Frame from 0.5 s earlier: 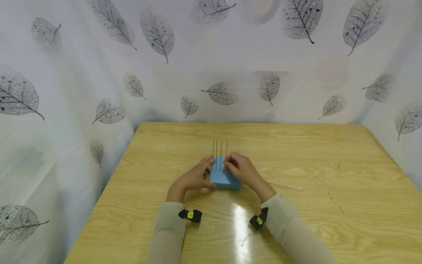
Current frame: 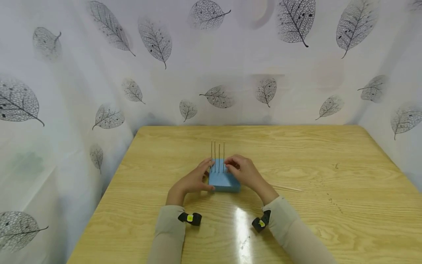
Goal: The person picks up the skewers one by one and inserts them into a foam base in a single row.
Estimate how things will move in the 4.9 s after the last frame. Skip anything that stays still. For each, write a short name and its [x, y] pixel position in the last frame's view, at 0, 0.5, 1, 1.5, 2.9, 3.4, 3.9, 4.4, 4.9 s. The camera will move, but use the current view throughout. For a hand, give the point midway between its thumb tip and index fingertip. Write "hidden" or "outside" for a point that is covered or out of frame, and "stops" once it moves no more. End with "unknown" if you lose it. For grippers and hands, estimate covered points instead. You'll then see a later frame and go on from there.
thin wooden skewer: hidden [271, 185] [271, 185] [271, 185] [272, 176] [268, 164] [259, 155] [246, 149] [234, 150]
right hand: [225, 165] [244, 165] [260, 167] [271, 174] [272, 175] [268, 166] [258, 160] [243, 155] [231, 156]

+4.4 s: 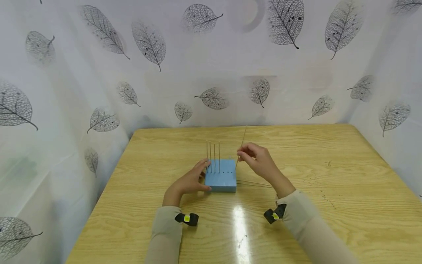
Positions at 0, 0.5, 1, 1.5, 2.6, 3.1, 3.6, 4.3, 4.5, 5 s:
thin wooden skewer: [241, 149] [229, 150] [225, 151] [225, 157] stops
right hand: [238, 154] [226, 155] [223, 157] [222, 163] [233, 165] [251, 168] [262, 175] [266, 182] stops

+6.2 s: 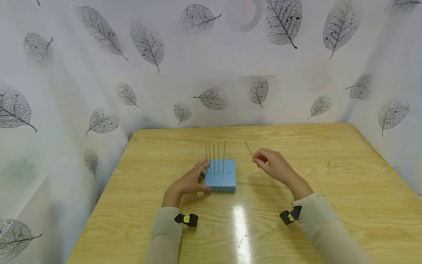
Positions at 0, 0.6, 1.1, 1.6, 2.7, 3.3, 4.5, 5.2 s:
thin wooden skewer: [256, 157] [240, 150] [233, 150] [229, 152] [228, 157] stops

